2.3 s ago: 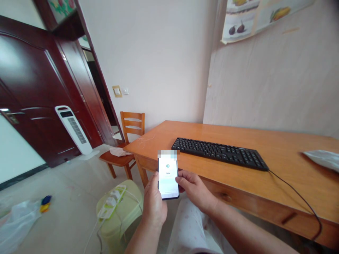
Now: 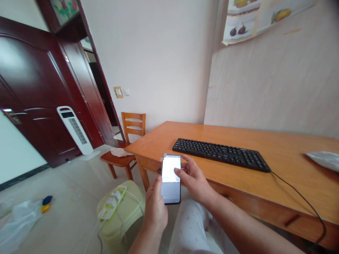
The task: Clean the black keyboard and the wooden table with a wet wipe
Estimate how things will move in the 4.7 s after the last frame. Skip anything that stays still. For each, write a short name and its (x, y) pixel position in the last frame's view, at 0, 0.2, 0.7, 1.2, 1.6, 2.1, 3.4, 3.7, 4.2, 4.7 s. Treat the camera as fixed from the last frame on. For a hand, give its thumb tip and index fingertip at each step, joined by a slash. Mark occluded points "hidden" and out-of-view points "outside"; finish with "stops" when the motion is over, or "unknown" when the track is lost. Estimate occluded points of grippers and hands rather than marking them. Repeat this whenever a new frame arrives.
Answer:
smartphone: (171, 180) (174, 181) (175, 182) (171, 180) (172, 181) (178, 183) (169, 181) stops
left hand: (163, 177)/(166, 174) (165, 179)/(169, 176) (167, 181)/(169, 179) (162, 178)/(166, 178) (164, 180)/(168, 177) (169, 183)/(173, 184) (159, 177)/(164, 176) stops
right hand: (176, 169)/(180, 157) (175, 165)/(179, 152) (174, 165)/(179, 155) (178, 171)/(176, 174) (179, 170)/(178, 165) (176, 167)/(183, 155) (174, 178)/(178, 184) (174, 178)/(177, 184) (173, 181)/(176, 184) (173, 182)/(175, 184)

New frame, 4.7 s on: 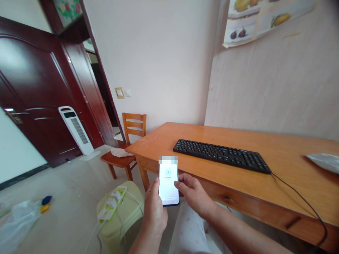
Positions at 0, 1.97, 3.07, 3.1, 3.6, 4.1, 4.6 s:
smartphone: (169, 182) hidden (165, 176) (165, 176) (171, 177) (173, 178) (174, 178)
right hand: (173, 182)/(175, 185) (174, 195)/(169, 192) (174, 190)/(171, 191) (174, 189)/(171, 189) (170, 185)/(173, 174) (171, 187)/(174, 175) (173, 188)/(175, 176)

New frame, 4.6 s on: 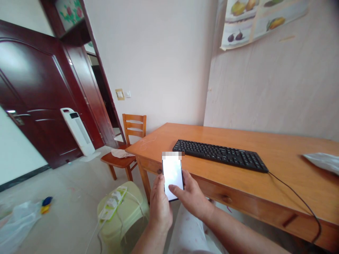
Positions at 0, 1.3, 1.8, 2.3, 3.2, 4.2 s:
right hand: (172, 187)/(174, 175) (175, 171)/(177, 164) (176, 172)/(178, 164) (175, 172)/(178, 166) (181, 171)/(178, 172) (176, 181)/(175, 182)

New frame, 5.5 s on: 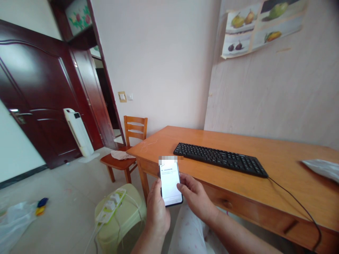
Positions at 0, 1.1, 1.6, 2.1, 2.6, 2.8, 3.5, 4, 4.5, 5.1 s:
right hand: (177, 184)/(173, 177) (178, 187)/(173, 180) (179, 188)/(174, 182) (179, 187)/(175, 182) (176, 188)/(174, 183) (175, 188)/(173, 183) (174, 187)/(174, 184) (175, 187)/(174, 183) (174, 187)/(174, 183) (180, 173)/(184, 160)

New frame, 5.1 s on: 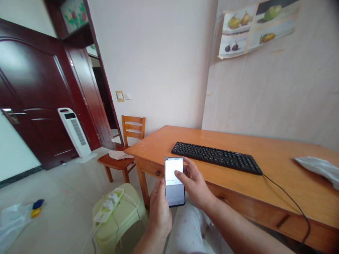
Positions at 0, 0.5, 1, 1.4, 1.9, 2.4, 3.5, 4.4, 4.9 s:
right hand: (178, 171)/(181, 159) (177, 169)/(184, 154) (179, 168)/(185, 155) (181, 174)/(178, 179) (179, 179)/(180, 186) stops

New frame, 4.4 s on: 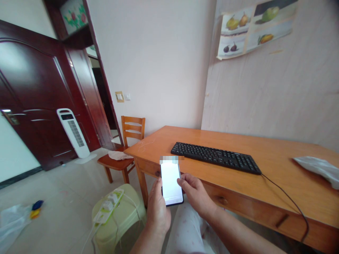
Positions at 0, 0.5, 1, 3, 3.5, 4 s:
smartphone: (171, 181) (171, 182) (167, 187) hidden (128, 219) hidden
right hand: (177, 179)/(179, 186) (178, 179)/(178, 185) (176, 182)/(171, 187) (174, 174)/(174, 161) (184, 164)/(185, 151) (184, 166)/(185, 155)

